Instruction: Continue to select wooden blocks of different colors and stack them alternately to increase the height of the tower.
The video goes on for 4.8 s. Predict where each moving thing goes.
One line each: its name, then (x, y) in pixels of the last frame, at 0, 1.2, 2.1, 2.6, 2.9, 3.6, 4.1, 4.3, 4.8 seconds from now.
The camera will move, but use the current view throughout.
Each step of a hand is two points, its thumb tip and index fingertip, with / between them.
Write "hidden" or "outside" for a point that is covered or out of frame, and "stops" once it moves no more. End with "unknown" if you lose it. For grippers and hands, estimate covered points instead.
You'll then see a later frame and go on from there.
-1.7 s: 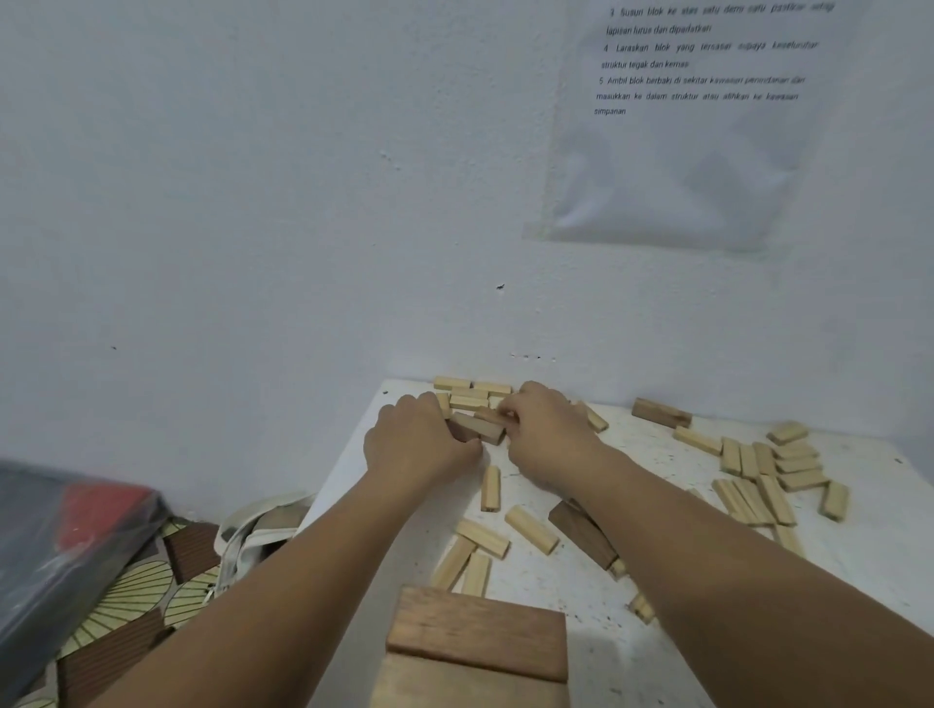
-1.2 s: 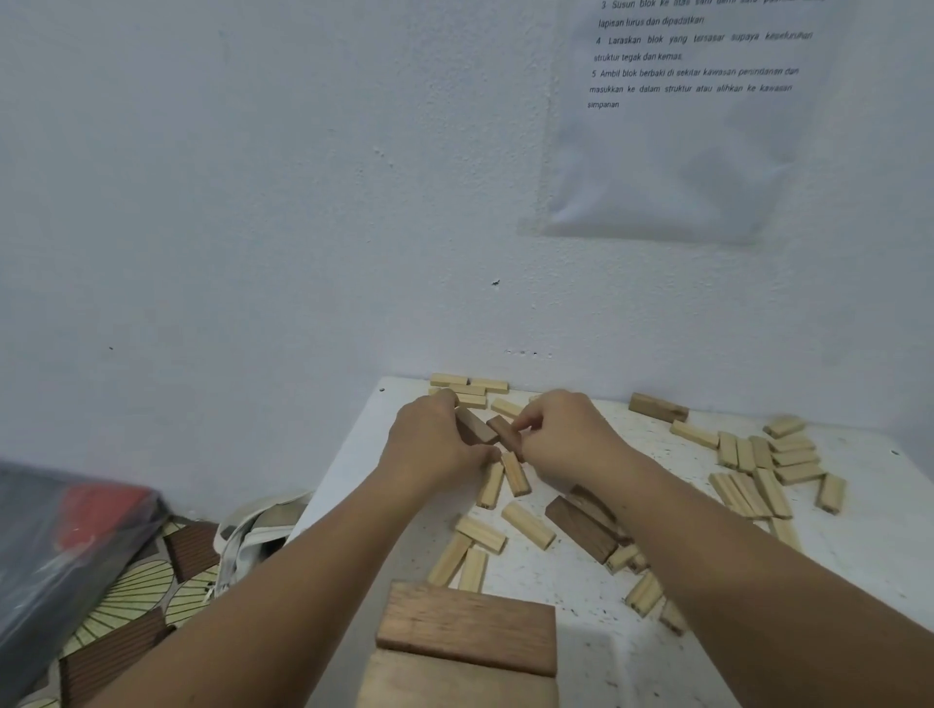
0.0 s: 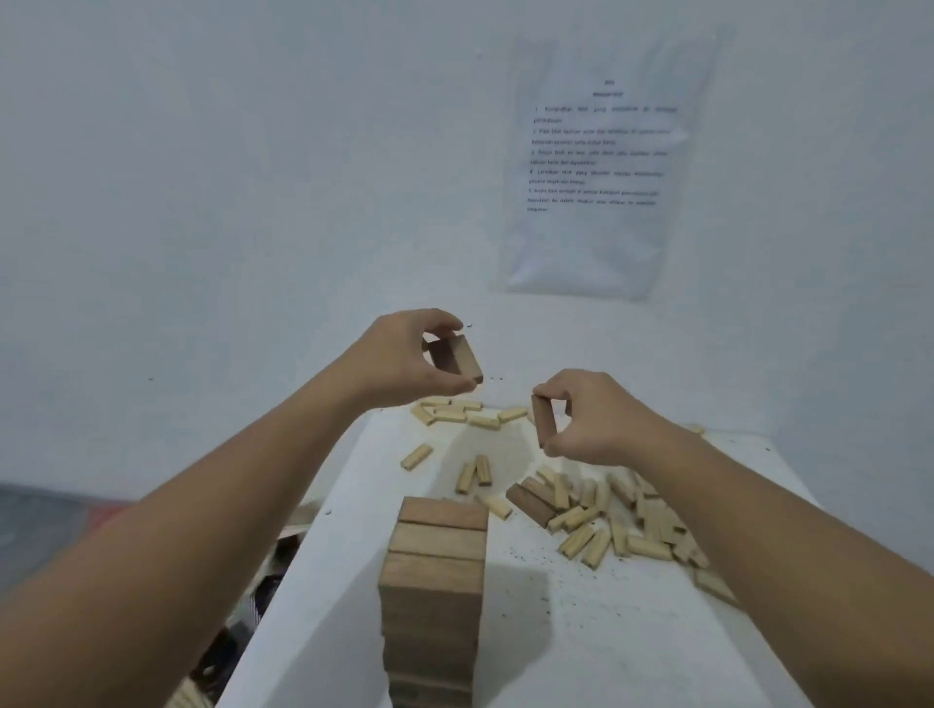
dark brown wooden block: (444, 356) outside outside outside outside outside outside outside outside
tan wooden block: (464, 358) outside outside outside outside outside outside outside outside
reddish-brown wooden block: (544, 419) outside outside outside outside outside outside outside outside
left hand: (472, 385)/(464, 326) outside/(645, 705) outside outside/(618, 651) outside/(624, 651) outside/(590, 692) outside/(622, 673) outside outside
right hand: (556, 436)/(545, 415) outside outside outside outside outside outside/(698, 694) outside/(672, 695) outside

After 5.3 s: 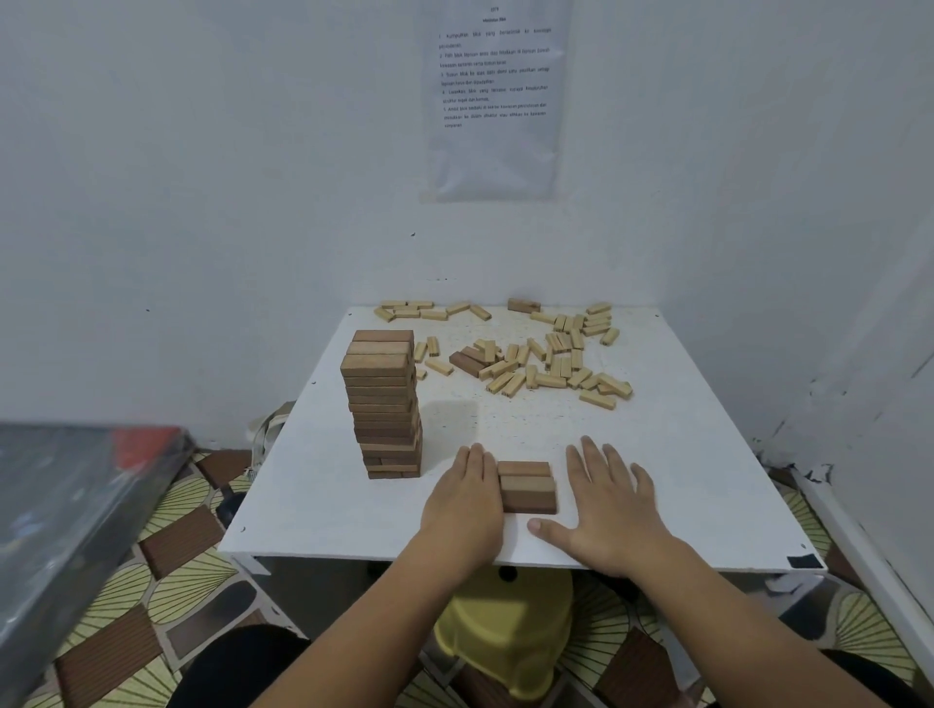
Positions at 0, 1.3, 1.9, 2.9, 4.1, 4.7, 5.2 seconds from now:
dark brown wooden block: (528, 501) (530, 499) (530, 499) (531, 499) (535, 501) (425, 337) (376, 343)
tan wooden block: (527, 483) (530, 482) (530, 482) (529, 482) (534, 485) (425, 317) (376, 327)
reddish-brown wooden block: (524, 469) (530, 467) (528, 467) (528, 467) (532, 470) (424, 299) (375, 314)
left hand: (484, 499)/(484, 438) (520, 503)/(516, 467) (525, 499)/(502, 437) (515, 497)/(494, 450) (525, 509)/(517, 469) (409, 351)/(415, 294) (362, 350)/(372, 300)
right hand: (530, 512)/(570, 440) (542, 500)/(541, 444) (542, 505)/(566, 440) (546, 512)/(558, 458) (546, 509)/(531, 452) (461, 353)/(438, 305) (395, 354)/(377, 322)

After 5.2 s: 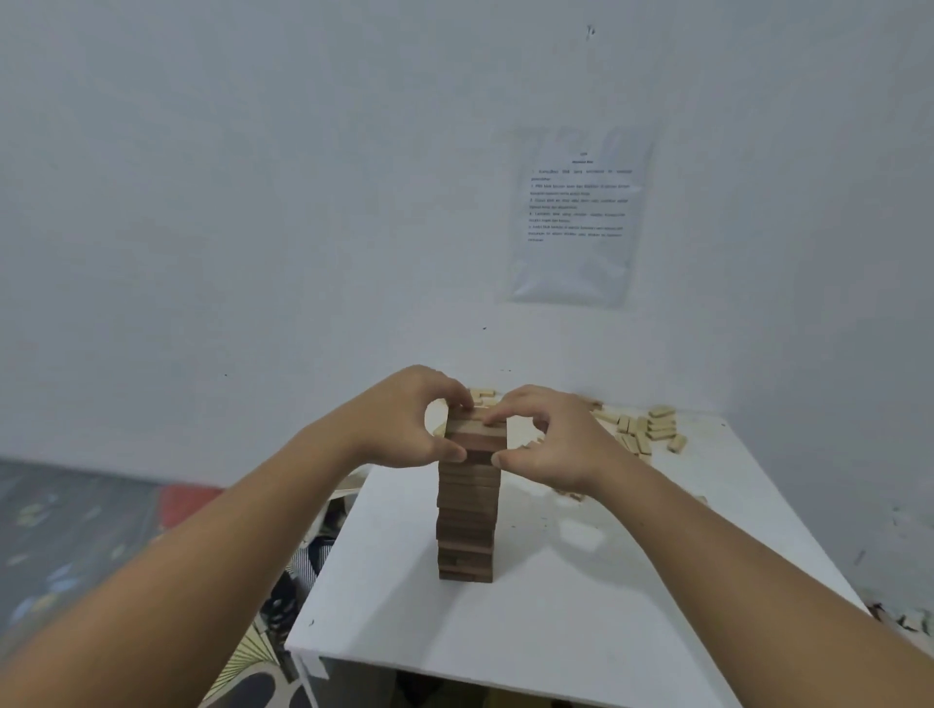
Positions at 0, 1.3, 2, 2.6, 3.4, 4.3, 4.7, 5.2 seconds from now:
medium brown wooden block: (543, 464) (543, 464) (543, 464) (543, 464) hidden hidden hidden (616, 595)
medium brown wooden block: (552, 455) (552, 455) (552, 455) (552, 455) hidden hidden hidden (629, 597)
medium brown wooden block: (587, 403) (587, 403) (587, 403) (587, 403) (585, 402) (597, 420) (619, 480) (663, 599)
left hand: (462, 449)/(472, 400) (460, 466)/(475, 400) (460, 471)/(474, 391) (629, 573)/(610, 516) (564, 457)/(559, 451) (553, 456)/(542, 436) (559, 451)/(534, 400) (648, 633)/(613, 535)
right hand: (495, 456)/(480, 424) (483, 477)/(479, 423) (484, 473)/(484, 408) (689, 561)/(657, 525) (603, 411)/(584, 398) (603, 417)/(602, 422) (632, 456)/(628, 450) (666, 598)/(656, 563)

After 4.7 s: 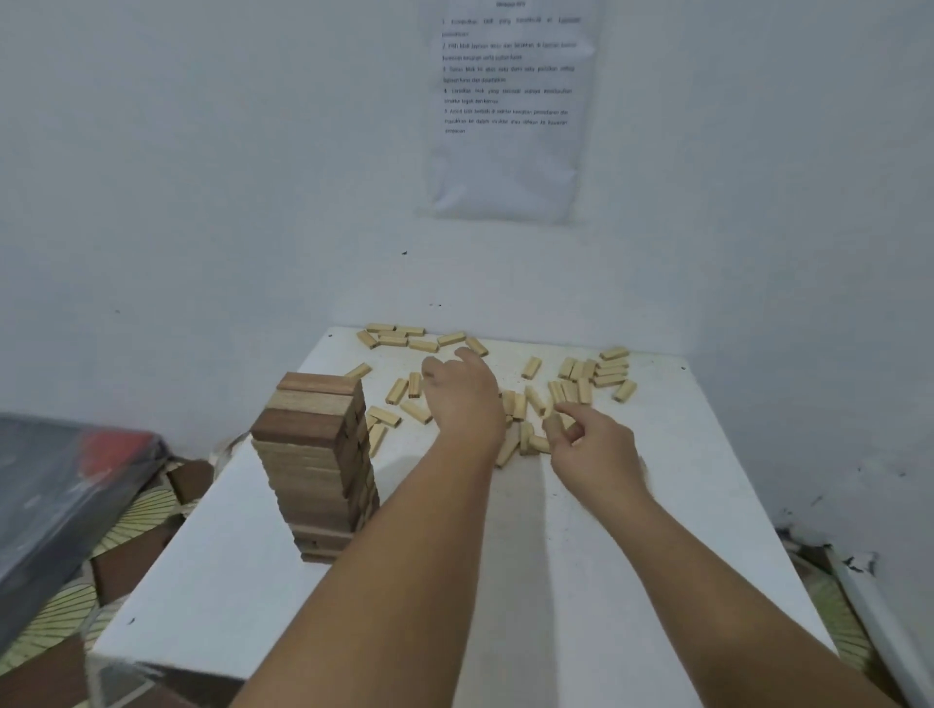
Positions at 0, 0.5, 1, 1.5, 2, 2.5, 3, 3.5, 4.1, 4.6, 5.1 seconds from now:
medium brown wooden block: hidden (502, 591) (468, 629) (456, 634) (454, 636) (459, 643) (482, 666) stops
medium brown wooden block: hidden (518, 595) (491, 635) (481, 639) (478, 630) stops
medium brown wooden block: (540, 441) (562, 601) (513, 642) (504, 641) (501, 638) (498, 620) (485, 611) stops
left hand: (475, 403)/(449, 342) (531, 640)/(510, 515) (499, 682)/(493, 551) (467, 677)/(474, 544) outside/(460, 534) (416, 643)/(442, 541) (443, 679)/(438, 571) (464, 706)/(446, 576) (466, 697)/(452, 576) (444, 672)/(447, 574) (449, 683)/(446, 574)
right hand: (554, 412)/(554, 404) (563, 594)/(561, 548) (532, 641)/(514, 578) (530, 651)/(519, 607) (477, 651)/(511, 651) (452, 673)/(488, 625) outside/(555, 579) outside/(530, 575) outside/(526, 576) outside/(528, 579) outside/(530, 577)

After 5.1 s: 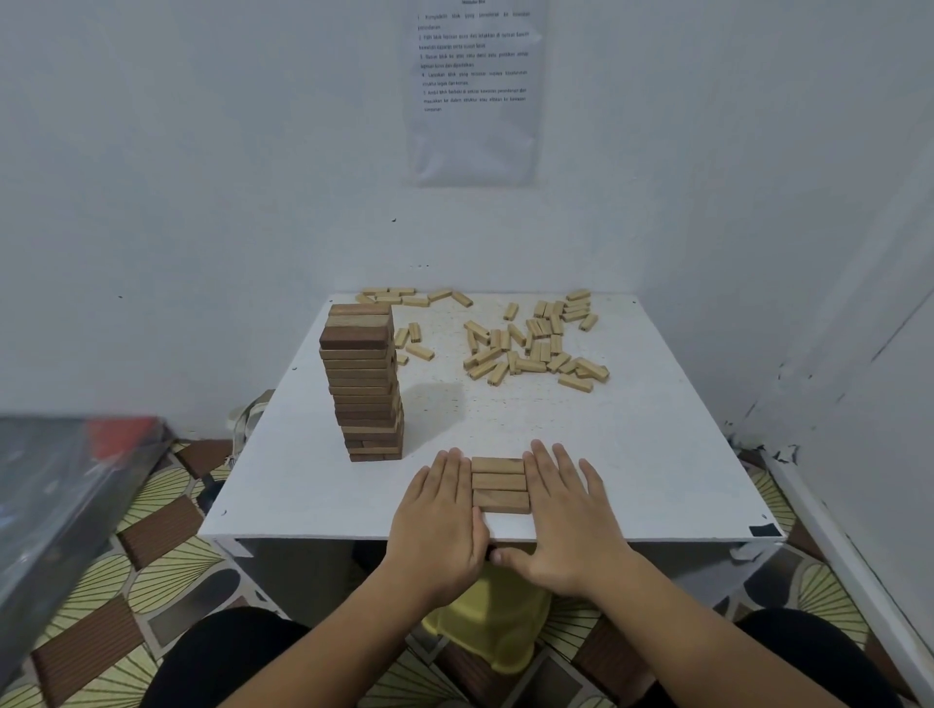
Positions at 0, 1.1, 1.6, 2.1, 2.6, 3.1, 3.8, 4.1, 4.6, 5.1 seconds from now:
medium brown wooden block: (501, 501) (501, 501) (501, 498) (503, 500) (440, 441) (352, 309) (348, 324) stops
medium brown wooden block: (499, 482) (499, 482) (500, 480) (502, 482) (437, 416) (354, 291) (351, 309) stops
medium brown wooden block: (498, 466) (498, 466) (501, 465) (500, 467) (436, 395) (357, 279) (354, 296) stops
left hand: (480, 507)/(466, 452) (484, 502)/(464, 443) (487, 506)/(489, 445) (496, 511)/(493, 441) (427, 471)/(432, 371) (337, 322)/(344, 265) (336, 336)/(342, 282) stops
right hand: (488, 545)/(527, 445) (512, 512)/(527, 436) (512, 499)/(510, 444) (513, 509)/(510, 452) (469, 458)/(454, 387) (377, 319)/(375, 273) (371, 334)/(369, 290) stops

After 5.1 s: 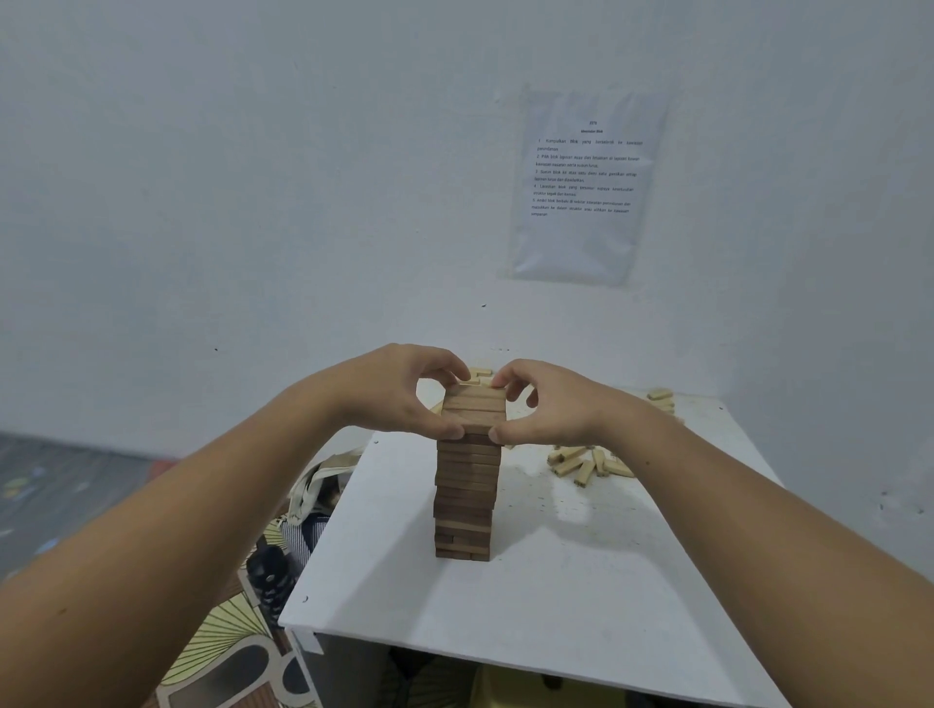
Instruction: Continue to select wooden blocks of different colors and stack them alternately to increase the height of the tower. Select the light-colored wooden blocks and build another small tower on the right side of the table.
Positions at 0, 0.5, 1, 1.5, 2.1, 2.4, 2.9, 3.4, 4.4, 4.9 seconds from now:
small light wooden block: (585, 472) (585, 472) (585, 472) (592, 492) (600, 519) (604, 533) (625, 552) (620, 550) (611, 551) (604, 555)
small light wooden block: hidden hidden hidden (662, 488) (659, 503) (657, 510) (643, 553) (638, 552) (630, 552) (622, 556)
small light wooden block: (687, 480) (687, 480) (687, 480) (687, 480) (687, 480) (687, 480) (687, 480) (687, 480) (655, 565) (645, 567)
left hand: (459, 431)/(466, 377) (463, 435)/(467, 377) (549, 494)/(577, 475) (594, 504)/(600, 464) (590, 541)/(619, 506) (595, 541)/(603, 520) (627, 568)/(615, 533) (633, 567)/(616, 514) (636, 572)/(620, 505) (627, 576)/(609, 510)
right hand: (491, 429)/(491, 386) (486, 431)/(488, 379) (640, 459)/(618, 429) (660, 509)/(654, 474) (674, 524)/(661, 501) (680, 537)/(653, 494) (640, 574)/(630, 514) (661, 553)/(650, 504) (661, 580)/(647, 555) (646, 575)/(640, 508)

